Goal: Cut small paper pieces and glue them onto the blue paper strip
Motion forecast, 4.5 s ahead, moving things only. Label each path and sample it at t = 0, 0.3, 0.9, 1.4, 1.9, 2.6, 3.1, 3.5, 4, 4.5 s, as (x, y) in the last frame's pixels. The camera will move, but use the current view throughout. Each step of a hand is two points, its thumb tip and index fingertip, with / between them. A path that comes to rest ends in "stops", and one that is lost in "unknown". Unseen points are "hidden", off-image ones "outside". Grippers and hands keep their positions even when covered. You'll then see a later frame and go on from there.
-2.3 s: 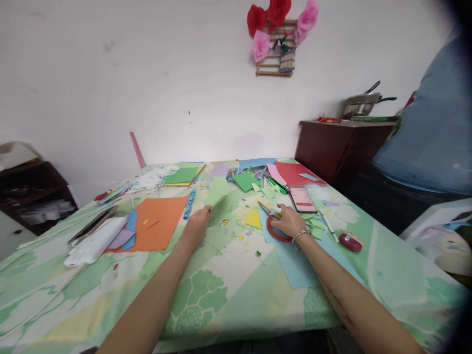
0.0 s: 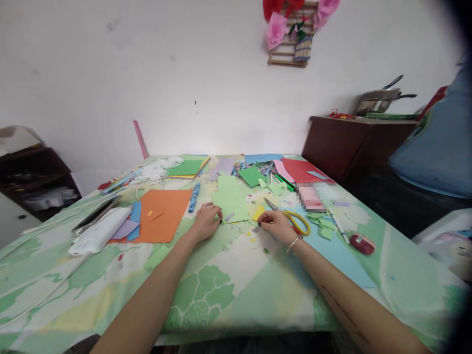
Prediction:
thin light green paper strip: hidden (246, 229) (254, 226) (254, 222) stops
left hand: (217, 220)/(222, 219) (219, 221)/(223, 219) (253, 239)/(254, 235) (250, 233)/(253, 234) (249, 226)/(249, 226) (252, 229)/(251, 229) (255, 231)/(254, 226) (255, 227)/(253, 227) stops

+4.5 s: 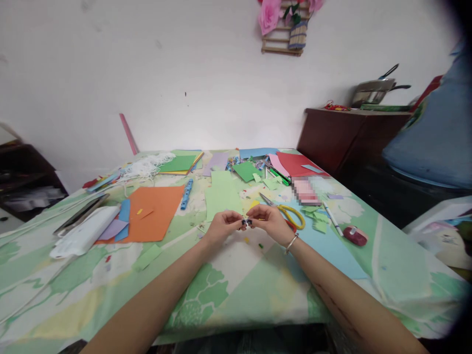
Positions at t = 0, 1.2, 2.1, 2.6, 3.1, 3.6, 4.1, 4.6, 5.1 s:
yellow paper piece: (253, 206) (253, 206) (253, 206) (253, 206) (253, 206) (258, 208) (254, 205) (240, 202) (241, 206)
blue patterned glue pen: (187, 195) hidden (223, 192) (215, 196) stops
thin light green paper strip: (245, 217) (229, 218) (231, 218) (231, 218) (241, 217) hidden hidden hidden hidden
right hand: (248, 222)/(248, 216) (251, 221)/(250, 215) (254, 214)/(254, 210) (251, 222)/(248, 219) (259, 217)/(252, 216) (271, 213)/(268, 208) (272, 213)/(267, 207) (260, 206)/(258, 198) (253, 215)/(247, 211)

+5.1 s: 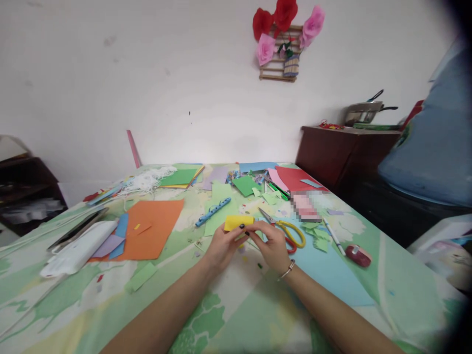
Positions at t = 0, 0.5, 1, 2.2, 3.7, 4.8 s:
yellow paper piece: (239, 223) (240, 217) (244, 222) (243, 215) (248, 222) (249, 212)
left hand: (243, 227)/(243, 220) (241, 229)/(239, 224) (241, 229)/(239, 225) (238, 225)/(232, 227) (246, 234)/(240, 230) (244, 237)/(240, 226)
right hand: (251, 233)/(245, 228) (255, 229)/(254, 222) (256, 226)/(254, 221) (256, 225)/(259, 225) (250, 236)/(259, 211) (252, 237)/(254, 213)

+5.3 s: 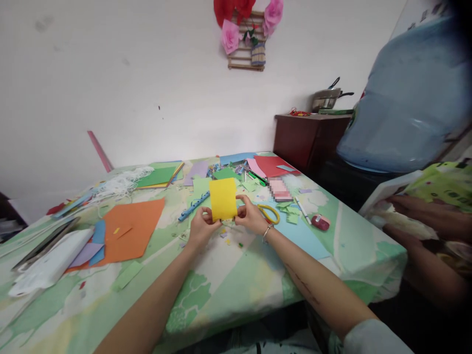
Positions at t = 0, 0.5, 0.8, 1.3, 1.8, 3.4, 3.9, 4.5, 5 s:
yellow paper piece: (223, 199) (223, 201) (223, 204) (233, 202) (238, 196) (217, 223) (214, 222) (212, 219) (239, 243)
green utility knife: (257, 178) (257, 178) (257, 178) (257, 178) (257, 178) (257, 178) (257, 178) (254, 167) (273, 183)
left hand: (223, 220)/(212, 214) (219, 224)/(209, 216) (217, 228)/(209, 219) (212, 228)/(212, 223) (227, 238)/(233, 238) (215, 233)/(217, 237) unknown
right hand: (237, 220)/(234, 200) (235, 224)/(234, 200) (237, 226)/(235, 200) (239, 222)/(238, 204) (240, 210)/(238, 206) (242, 184)/(244, 181) (257, 179)/(260, 175) (253, 170)/(256, 166) (275, 187)/(274, 188)

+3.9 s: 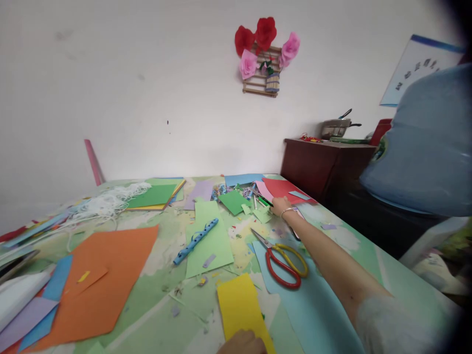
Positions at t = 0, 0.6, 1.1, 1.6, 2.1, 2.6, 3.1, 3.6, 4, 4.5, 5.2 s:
yellow paper piece: (229, 279) (224, 274) (266, 322) (241, 260) (241, 343) (238, 330) (238, 330) (238, 330) (238, 330) (238, 330) (233, 313)
green utility knife: (265, 202) (267, 193) (299, 219) (317, 279) (322, 287) (325, 291) (324, 294) (322, 295) (321, 296) (321, 307) (315, 326)
thin light green paper strip: (250, 282) (250, 282) (250, 282) (250, 282) (256, 286) (262, 290) (258, 287) (246, 281) (221, 267) (221, 269) (220, 276)
right hand: (271, 207)/(273, 203) (267, 196)/(269, 192) (309, 229)/(305, 229) (335, 307)/(328, 293) (331, 309)/(322, 291) (334, 310)/(324, 291) (331, 311)/(322, 292) (329, 314)/(322, 293) (329, 316)/(320, 292) (332, 327)/(318, 301) (336, 330)/(314, 311)

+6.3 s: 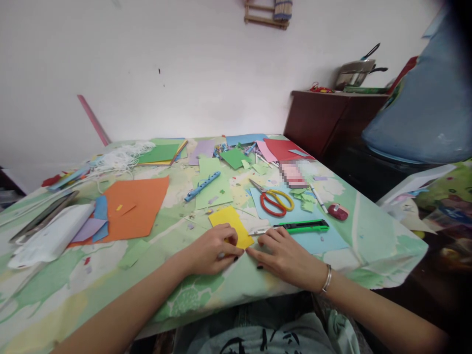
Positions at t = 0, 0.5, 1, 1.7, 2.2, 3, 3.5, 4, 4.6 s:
green utility knife: (298, 227) (298, 227) (298, 227) (298, 227) (298, 227) (288, 229) (288, 225) (284, 226) (290, 227)
left hand: (237, 256)/(247, 257) (240, 260)/(243, 260) (235, 266)/(232, 270) unknown
right hand: (259, 263)/(250, 251) (257, 261)/(251, 249) (260, 258)/(254, 246) (263, 256)/(260, 247) (259, 260)/(253, 249) (297, 231)/(282, 223) (301, 226)/(283, 221) (295, 225)/(276, 225) (297, 228)/(278, 233)

